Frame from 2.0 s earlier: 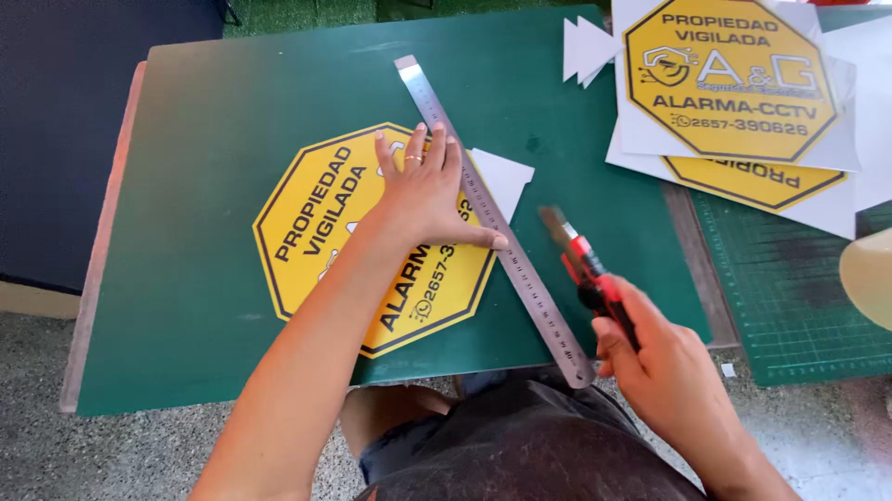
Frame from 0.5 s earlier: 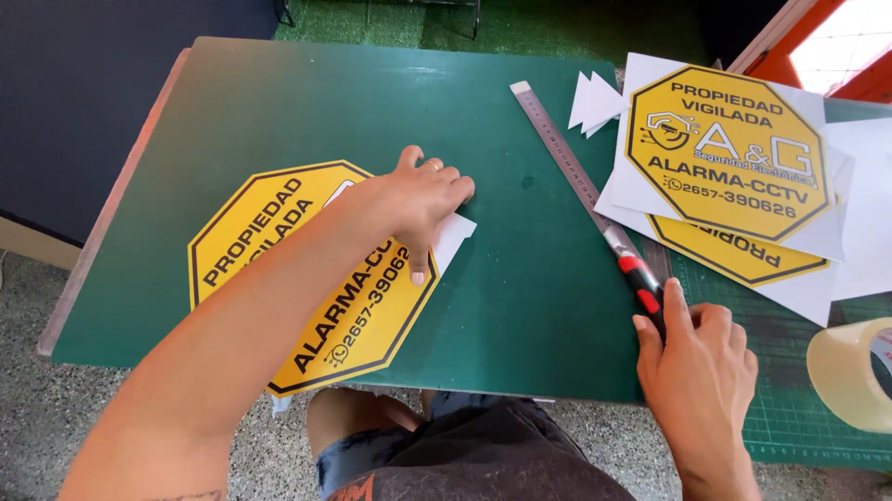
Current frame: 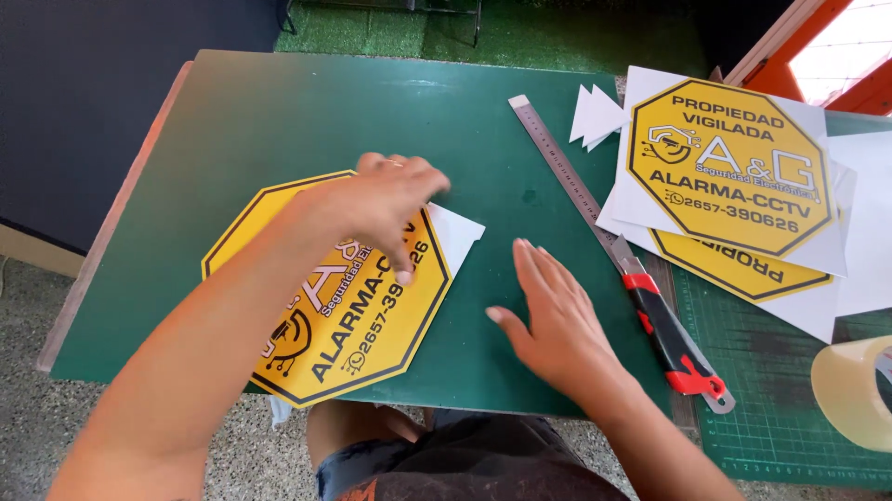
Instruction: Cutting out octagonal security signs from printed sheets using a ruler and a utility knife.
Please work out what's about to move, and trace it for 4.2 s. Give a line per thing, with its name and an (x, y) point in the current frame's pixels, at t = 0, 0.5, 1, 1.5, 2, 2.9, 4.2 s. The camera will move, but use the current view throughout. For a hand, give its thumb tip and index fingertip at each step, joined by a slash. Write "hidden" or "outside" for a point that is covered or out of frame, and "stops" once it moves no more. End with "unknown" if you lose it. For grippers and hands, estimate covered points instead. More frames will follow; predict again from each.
yellow octagonal security sign: (329, 288) (341, 284) (415, 155) (449, 299) (448, 290) (450, 286) (460, 292)
white triangular corner offcut: (457, 234) (465, 210) (459, 60) (457, 441) (457, 430) (454, 363) (582, 117)
bunch of white triangular scraps: (595, 116) (595, 116) (595, 116) (595, 116) (595, 116) (595, 116) (578, 126)
left hand: (401, 286)/(440, 195) (369, 268)/(404, 163) unknown
right hand: (493, 313)/(516, 243) (448, 234)/(483, 222) (492, 122)/(475, 97) (481, 423)/(456, 405) (479, 418)/(453, 401) (473, 373)/(465, 309) (570, 130)/(596, 115)

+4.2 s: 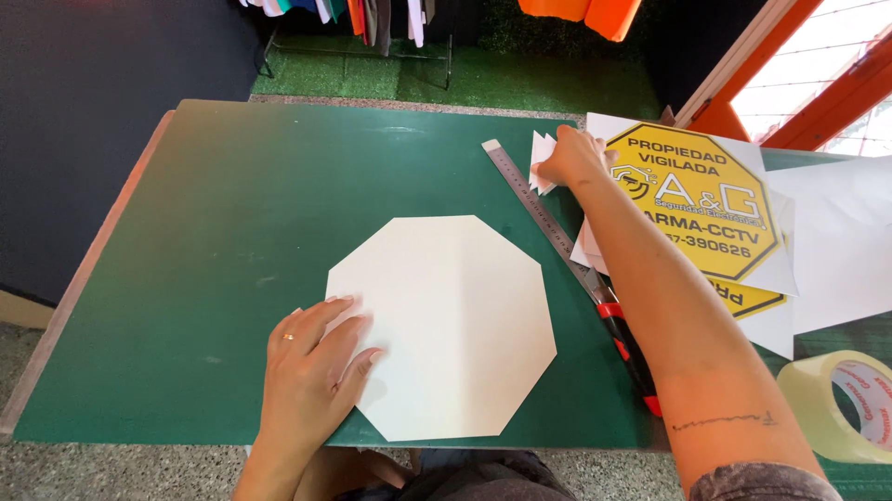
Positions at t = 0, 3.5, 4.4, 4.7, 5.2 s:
yellow octagonal security sign: (440, 327) (479, 277) (430, 233) (487, 268) (419, 238)
left hand: (374, 349)/(367, 326) (397, 357)/(374, 260) (396, 382)/(414, 366) (364, 358)/(366, 322) (363, 371)/(360, 348)
right hand: (536, 168)/(559, 154) outside (526, 321)/(533, 276) (610, 203)/(613, 161) (713, 248)/(688, 242)

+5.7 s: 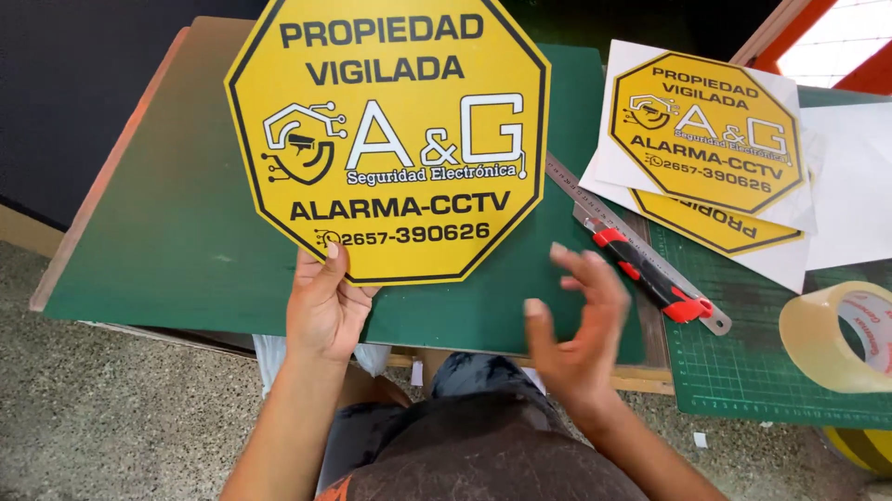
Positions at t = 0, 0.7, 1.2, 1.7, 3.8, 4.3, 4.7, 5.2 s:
yellow octagonal security sign: (389, 131) (410, 140) (398, 134) (409, 135) outside outside stops
white sheet with printed yellow sign: (704, 135) (704, 135) (704, 135) (704, 135) (704, 135) (704, 135) (704, 135) (569, 90)
left hand: (334, 243)/(332, 223) (352, 245)/(347, 218) (344, 238)/(338, 223) (349, 239)/(342, 219) unknown
right hand: (534, 300)/(591, 254) (508, 53)/outside (552, 173)/(531, 155) (513, 216)/(519, 194) outside (871, 210)/outside (769, 226)/(745, 188) (839, 131)/(824, 93)

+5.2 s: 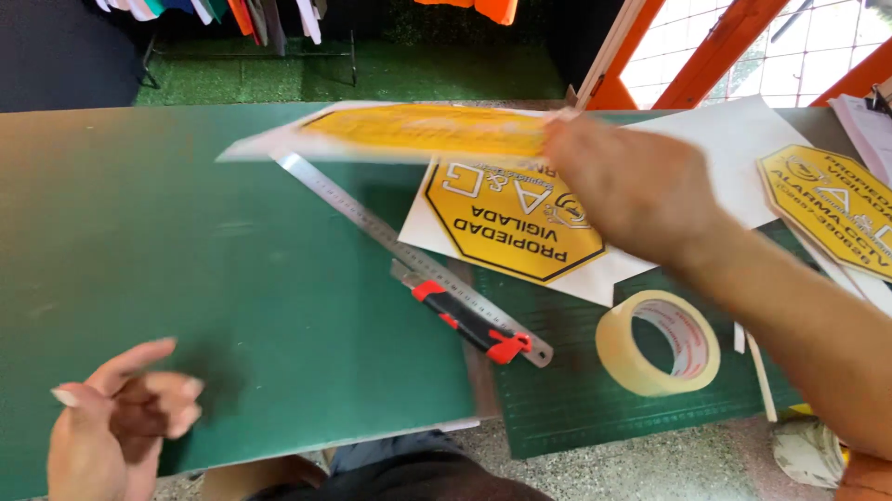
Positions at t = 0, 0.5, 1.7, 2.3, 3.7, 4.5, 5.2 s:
steel ruler: (404, 250) (404, 250) (397, 235) (427, 286) (370, 269) (330, 293) (335, 296)
white sheet with printed yellow sign: (418, 132) (140, 357) (156, 355) (165, 328) (225, 303) stops
left hand: (61, 391)/(167, 348) (1, 447)/(2, 401) (171, 496)/(176, 428) (206, 477)/(199, 402) (185, 427)/(229, 379) (323, 247)/(312, 204) (329, 274)/(299, 207)
right hand: (572, 169)/(548, 139) (340, 381)/(335, 330) (478, 325)/(481, 286) (509, 459)/(447, 446) outside (375, 470)/(352, 462) (372, 470)/(355, 398)

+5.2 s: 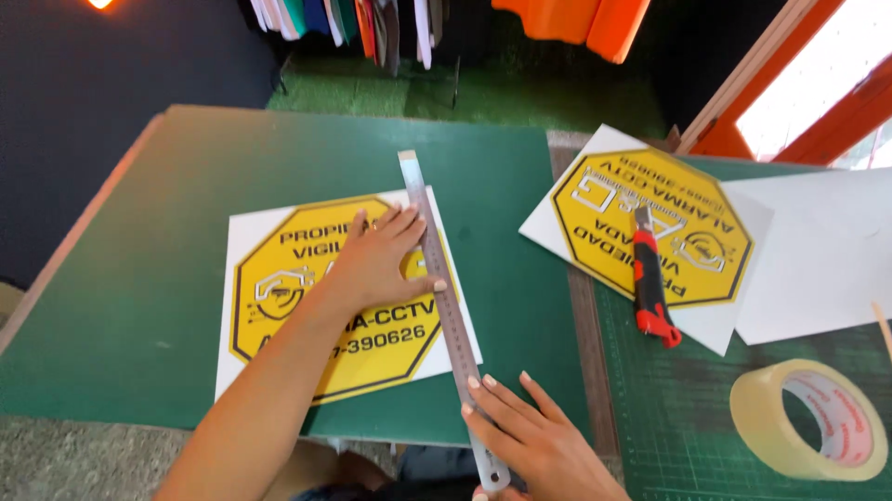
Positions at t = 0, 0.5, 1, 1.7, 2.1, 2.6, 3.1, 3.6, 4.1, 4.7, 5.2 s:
red and black utility knife: (651, 278) (651, 278) (651, 278) (651, 278) (651, 278) (651, 263) (513, 244) (465, 235) (464, 226) (466, 236) (487, 320)
right hand: (470, 484)/(460, 408) (465, 484)/(464, 413) (465, 484)/(462, 411) (461, 493)/(463, 411) (462, 496)/(467, 411) (612, 285)/(676, 244) (485, 251)/(509, 214) (451, 236)/(456, 204) (450, 230)/(455, 198) (449, 233)/(447, 215) (475, 347)/(471, 298)

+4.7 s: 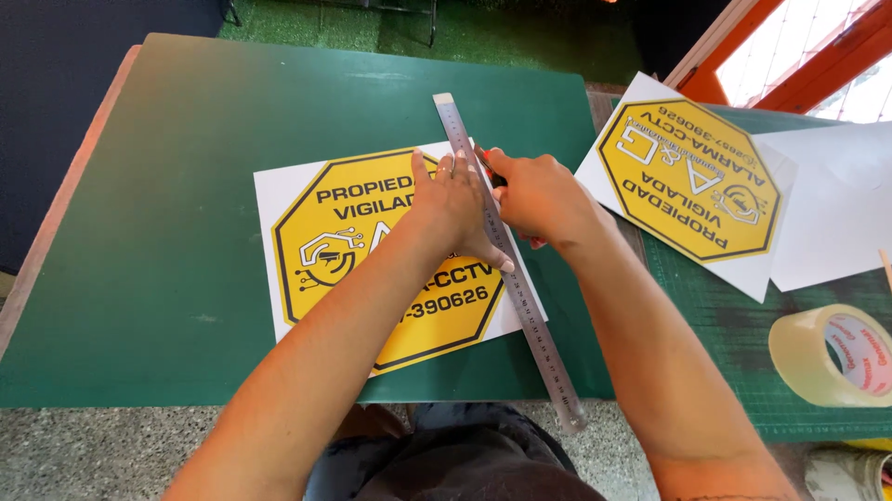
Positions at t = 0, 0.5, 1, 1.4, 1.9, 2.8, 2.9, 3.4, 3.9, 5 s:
red and black utility knife: (505, 189) (540, 276) (579, 370) (611, 346) (504, 183) (521, 236) (532, 257) (582, 370) (529, 196) (517, 230)
right hand: (500, 188)/(491, 167) (548, 305)/(534, 255) (588, 422)/(573, 345) (616, 374)/(605, 297) (502, 197)/(503, 156) (527, 248)/(516, 210) (538, 275)/(522, 230) (593, 419)/(577, 340) (533, 222)/(529, 171) (526, 242)/(508, 206)

